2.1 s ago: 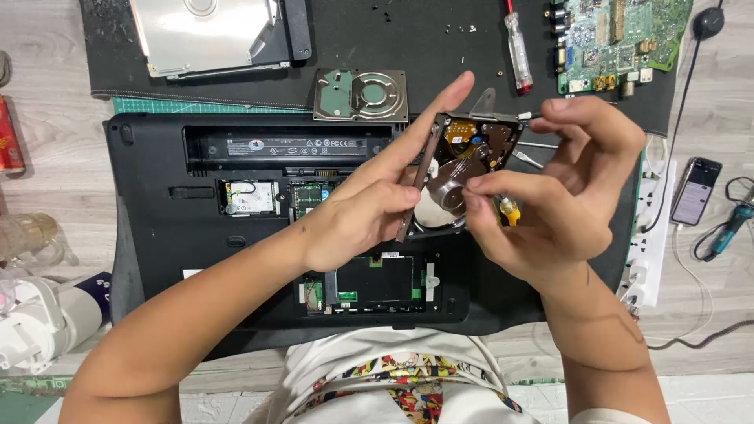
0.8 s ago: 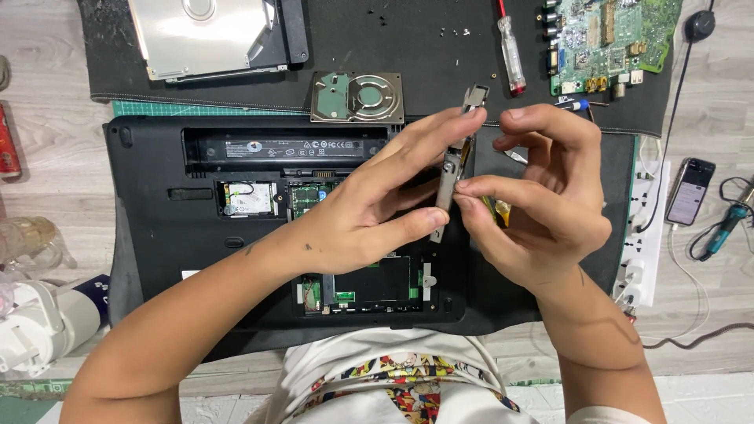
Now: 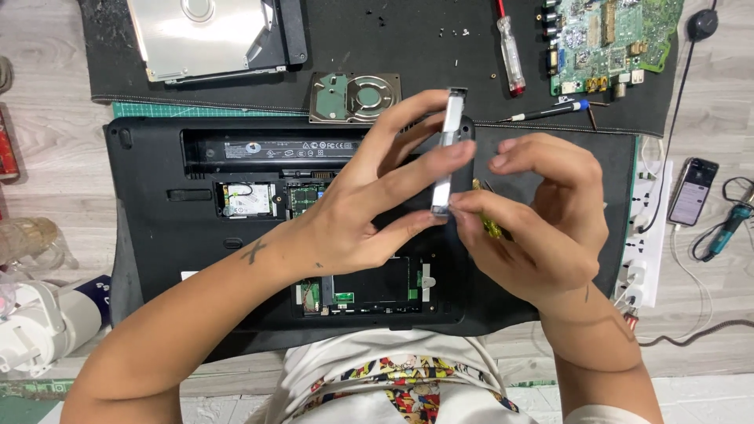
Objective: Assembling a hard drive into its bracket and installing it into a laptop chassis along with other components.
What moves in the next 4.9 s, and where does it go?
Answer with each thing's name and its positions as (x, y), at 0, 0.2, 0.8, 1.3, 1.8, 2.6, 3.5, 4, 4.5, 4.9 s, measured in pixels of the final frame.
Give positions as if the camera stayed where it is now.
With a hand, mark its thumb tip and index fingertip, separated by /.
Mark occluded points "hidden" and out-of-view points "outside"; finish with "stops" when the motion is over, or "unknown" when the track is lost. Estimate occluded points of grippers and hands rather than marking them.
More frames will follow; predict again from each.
opened hard drive in bracket: (448, 153) (445, 162) (435, 183) (435, 184) (437, 187) (442, 188) (433, 162) (422, 166) (434, 160) (438, 160)
left hand: (442, 206)/(464, 154) (437, 217)/(419, 131) (435, 222)/(429, 103) (439, 221)/(429, 109) (441, 220)/(437, 124) (429, 202)/(454, 131) (446, 212)/(433, 81) (382, 198)/(429, 125) (377, 172)/(423, 134) (382, 168)/(428, 135)
right hand: (471, 203)/(461, 192) (466, 203)/(457, 198) (464, 211)/(448, 201) (461, 201)/(450, 200) (458, 203)/(450, 207) (453, 201)/(453, 207) (480, 178)/(478, 178) (513, 151)/(513, 154) (526, 169)/(534, 172) (500, 190)/(503, 193)

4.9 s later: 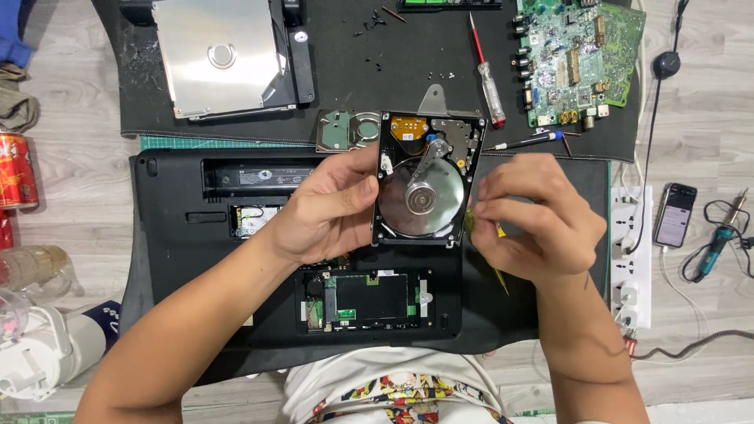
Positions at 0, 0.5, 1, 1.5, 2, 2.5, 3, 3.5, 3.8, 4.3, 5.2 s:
opened hard drive in bracket: (426, 179) (427, 187) (424, 202) (420, 206) (414, 170) (397, 195) (401, 202) stops
orange-handled screwdriver: (500, 231) (500, 231) (500, 231) (500, 231) (500, 231) (500, 231) (500, 231) (500, 231) (500, 231) (501, 236) (469, 179)
left hand: (378, 187)/(417, 159) (377, 196)/(420, 158) (376, 227)/(425, 155) (376, 235)/(420, 136) (379, 159)/(390, 124) (408, 181)/(412, 149) (417, 240)/(432, 148) (394, 231)/(419, 182) (397, 227)/(417, 190) (398, 233)/(430, 191) (433, 202)/(438, 186)
right hand: (479, 203)/(482, 206) (475, 228)/(473, 219) (476, 240)/(468, 224) (471, 237)/(466, 224) (535, 170)/(539, 176) (496, 180)/(494, 184) (507, 190)/(498, 193) (510, 187)/(501, 191) (522, 187)/(514, 188) (489, 231)/(497, 223) (448, 204)/(481, 145)

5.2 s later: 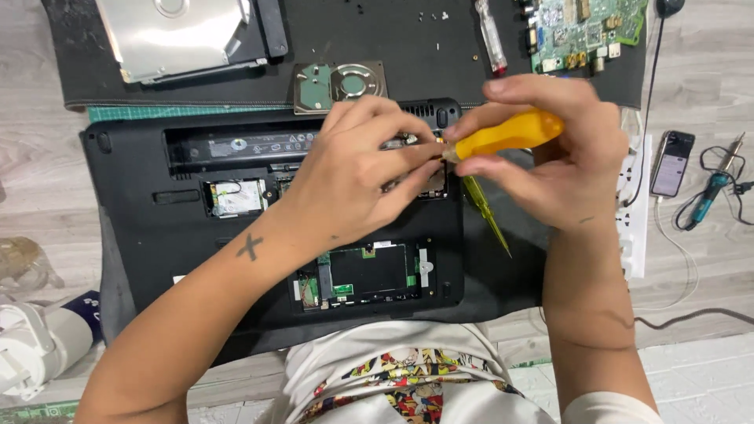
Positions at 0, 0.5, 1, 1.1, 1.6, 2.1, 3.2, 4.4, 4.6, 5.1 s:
orange-handled screwdriver: (495, 137) (479, 146) (468, 153) (466, 157) (472, 147) (474, 150) (466, 160) (488, 135) (515, 124) (531, 118)
left hand: (438, 167)/(444, 149) (454, 170)/(453, 160) (447, 164)/(442, 164) (439, 165)/(442, 162) (437, 204)/(436, 156) (439, 205)/(438, 164) (456, 180)/(428, 160) (442, 158)/(435, 144) (444, 153)/(433, 150) (442, 159)/(432, 155)
right hand: (458, 169)/(499, 95) (446, 167)/(468, 112) (435, 169)/(451, 137) (439, 179)/(449, 137) (443, 153)/(454, 118) (441, 174)/(460, 118) (445, 185)/(453, 126) (474, 149)/(480, 102) (491, 140)/(524, 81) (503, 130)/(549, 73)

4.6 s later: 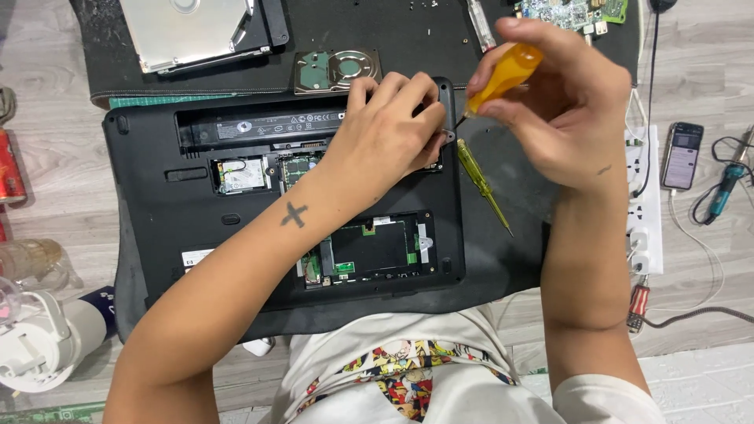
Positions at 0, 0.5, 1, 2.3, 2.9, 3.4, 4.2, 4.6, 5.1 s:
orange-handled screwdriver: (500, 79) (514, 72) (551, 33) (422, 143) (424, 140) (426, 138) (428, 151) (418, 152) (422, 142)
left hand: (439, 127)/(428, 122) (437, 131)/(426, 126) (397, 28)/(388, 32) (398, 176)/(400, 163) (398, 176)/(402, 165) (397, 176)/(403, 165) (395, 178)/(402, 161) (402, 178)/(423, 143) (408, 167)/(422, 129)
right hand: (478, 97)/(501, 28) (489, 86)/(523, 18) (522, 49)/outside (400, 159)/(411, 130) (406, 155)/(411, 123) (403, 156)/(414, 124) (418, 149)/(408, 138) (407, 154)/(414, 138) (421, 142)/(416, 113)

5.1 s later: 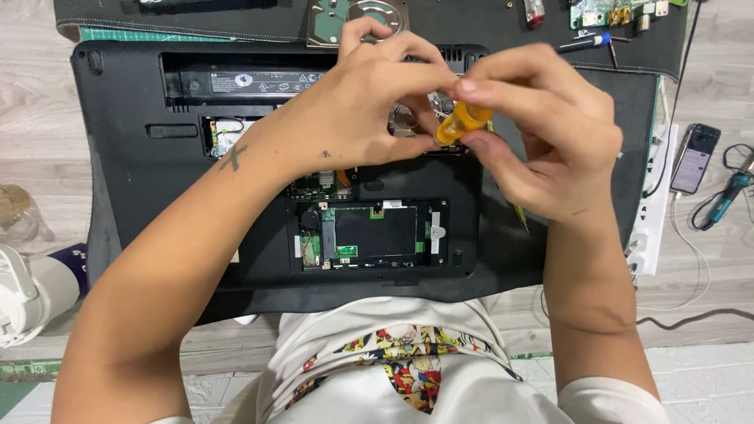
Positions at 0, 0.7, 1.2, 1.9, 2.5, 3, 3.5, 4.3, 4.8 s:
orange-handled screwdriver: (461, 122) (467, 126) (498, 108) (651, 48) (558, 90) (528, 133) (539, 162) stops
left hand: (433, 148)/(457, 106) (438, 157)/(457, 105) (423, 153)/(431, 136) (440, 124)/(423, 120) outside/(417, 1) outside unknown
right hand: (464, 124)/(464, 87) (441, 163)/(465, 66) (451, 138)/(498, 29) (546, 67)/outside (527, 113)/(538, 76) (512, 138)/(514, 122) (576, 97)/(575, 100) (493, 167)/(532, 168) (503, 164)/(539, 170)

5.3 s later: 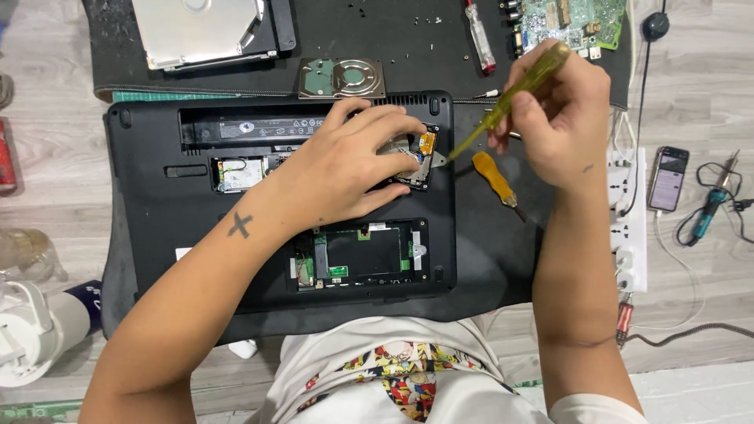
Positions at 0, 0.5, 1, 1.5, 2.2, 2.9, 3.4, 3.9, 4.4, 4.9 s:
translucent yellow-green screwdriver: (509, 102) (490, 93) (483, 84) (483, 85) (484, 92) (485, 94) (484, 93) (481, 103) (489, 100) (545, 96)
left hand: (406, 186)/(410, 170) (405, 187)/(411, 171) (405, 189)/(411, 170) (404, 192)/(421, 153) (404, 193)/(423, 152) (405, 192)/(420, 149) (405, 193)/(422, 155) (408, 195)/(419, 176) (417, 179)/(418, 174) (413, 153)/(414, 148)
right hand: (511, 88)/(509, 95) (494, 76)/(491, 81) (489, 61)/(490, 37) (493, 62)/(492, 44) (493, 65)/(499, 62) (493, 67)/(499, 66) (492, 71)/(501, 66) (489, 76)/(493, 70) (500, 72)/(501, 60) (575, 81)/(600, 54)

